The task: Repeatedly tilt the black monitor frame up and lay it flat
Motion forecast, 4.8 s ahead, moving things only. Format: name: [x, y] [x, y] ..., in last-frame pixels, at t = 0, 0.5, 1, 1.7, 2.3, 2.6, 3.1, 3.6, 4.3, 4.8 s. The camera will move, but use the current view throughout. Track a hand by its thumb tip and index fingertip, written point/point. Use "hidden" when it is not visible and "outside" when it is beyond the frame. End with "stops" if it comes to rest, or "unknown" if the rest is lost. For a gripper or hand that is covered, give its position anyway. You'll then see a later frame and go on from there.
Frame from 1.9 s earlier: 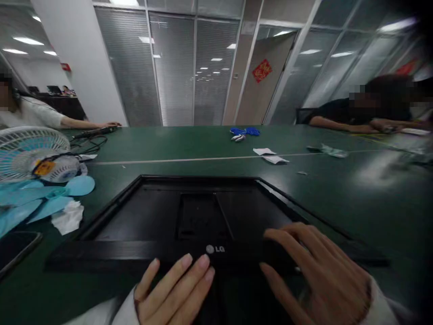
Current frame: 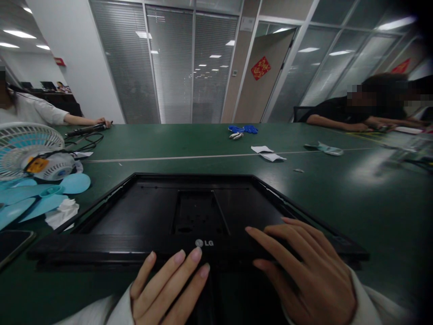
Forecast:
left hand: outside/[208, 272] [199, 324]/[211, 276] [199, 320]/[210, 273] [199, 312]/[214, 274] [194, 307]/[211, 271] [192, 307]/[211, 274] [192, 307]/[211, 276] [198, 310]/[218, 279] [197, 312]/[212, 277] [198, 314]/[212, 279]
right hand: [259, 256]/[251, 232] [261, 263]/[249, 237] [239, 289]/[214, 262] [242, 287]/[216, 261] [244, 291]/[216, 262] stops

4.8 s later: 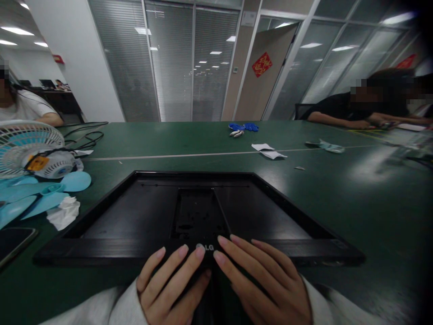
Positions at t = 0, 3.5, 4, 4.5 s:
black LG monitor bezel frame: [198, 217] [201, 213] [201, 208] [200, 198]
black monitor back housing with stand: [199, 216] [199, 216] [199, 216] [201, 202]
left hand: [199, 309]/[213, 275] [187, 170]/[186, 164] [236, 303]/[245, 250] [230, 315]/[235, 302]
right hand: [247, 288]/[217, 260] [213, 184]/[209, 164] [273, 275]/[246, 221] [253, 247]/[237, 212]

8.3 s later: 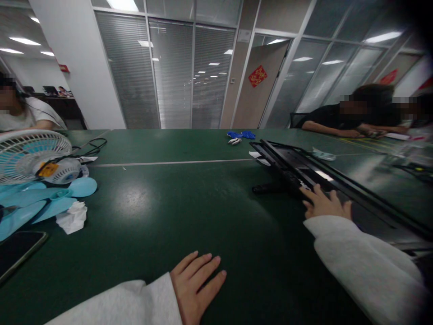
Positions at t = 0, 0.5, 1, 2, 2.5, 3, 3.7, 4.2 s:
black LG monitor bezel frame: [328, 181] [319, 186] [318, 184] [324, 173] [319, 178] [318, 182] [318, 179] [325, 164]
black monitor back housing with stand: [325, 191] [315, 191] stops
left hand: [215, 288]/[228, 275] [214, 286]/[227, 274] [217, 301]/[225, 274] [218, 302]/[226, 274] [220, 304]/[228, 275] [213, 288]/[227, 274] [215, 299]/[225, 274] [215, 291]/[227, 274]
right hand: [306, 202]/[301, 189] [295, 197]/[296, 187] [291, 192]/[301, 191] [297, 190]/[306, 183] [289, 194]/[299, 188] [290, 195]/[297, 189] [295, 190]/[299, 187] [298, 192]/[310, 178]

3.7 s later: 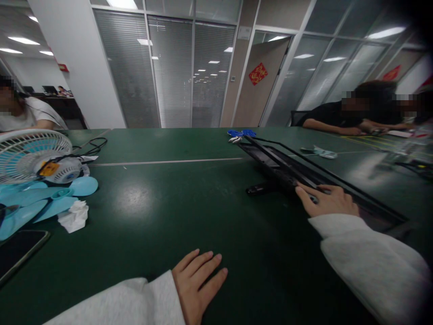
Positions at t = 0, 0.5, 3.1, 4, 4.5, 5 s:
black LG monitor bezel frame: [321, 176] [329, 160] [209, 187] [209, 191] [210, 201] [209, 202]
black monitor back housing with stand: [317, 190] [317, 190] hidden [211, 209] stops
right hand: [298, 188]/[302, 185] [300, 189]/[313, 175] [268, 240]/[243, 221] [270, 220]/[271, 209] [291, 226]/[290, 215] [289, 225]/[292, 215]

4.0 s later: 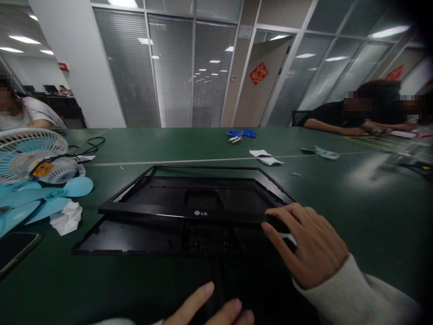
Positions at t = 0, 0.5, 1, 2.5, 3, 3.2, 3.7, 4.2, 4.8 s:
black LG monitor bezel frame: [203, 194] [203, 205] [202, 206] [203, 202] [203, 202] [203, 203] [203, 205] [203, 207] [205, 210]
right hand: [266, 227]/[268, 215] [289, 235]/[289, 222] [287, 233]/[290, 222] [288, 227]/[287, 216] [286, 225]/[286, 217] [286, 227]/[286, 218] [283, 227]/[284, 221] [283, 230]/[283, 225] [282, 232]/[283, 230]

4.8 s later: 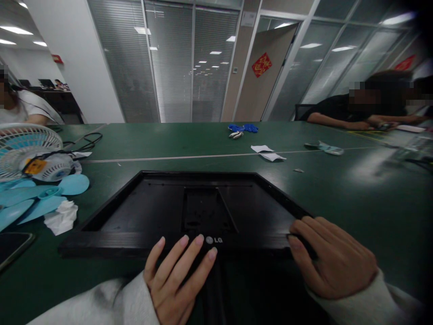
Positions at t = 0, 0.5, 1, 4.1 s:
left hand: [191, 274]/[214, 255] [190, 274]/[210, 253] [191, 272]/[210, 249] [156, 177]/[157, 171]
right hand: [291, 238]/[291, 235] [264, 283]/[247, 248] [240, 304]/[230, 255] [230, 182]/[239, 171]

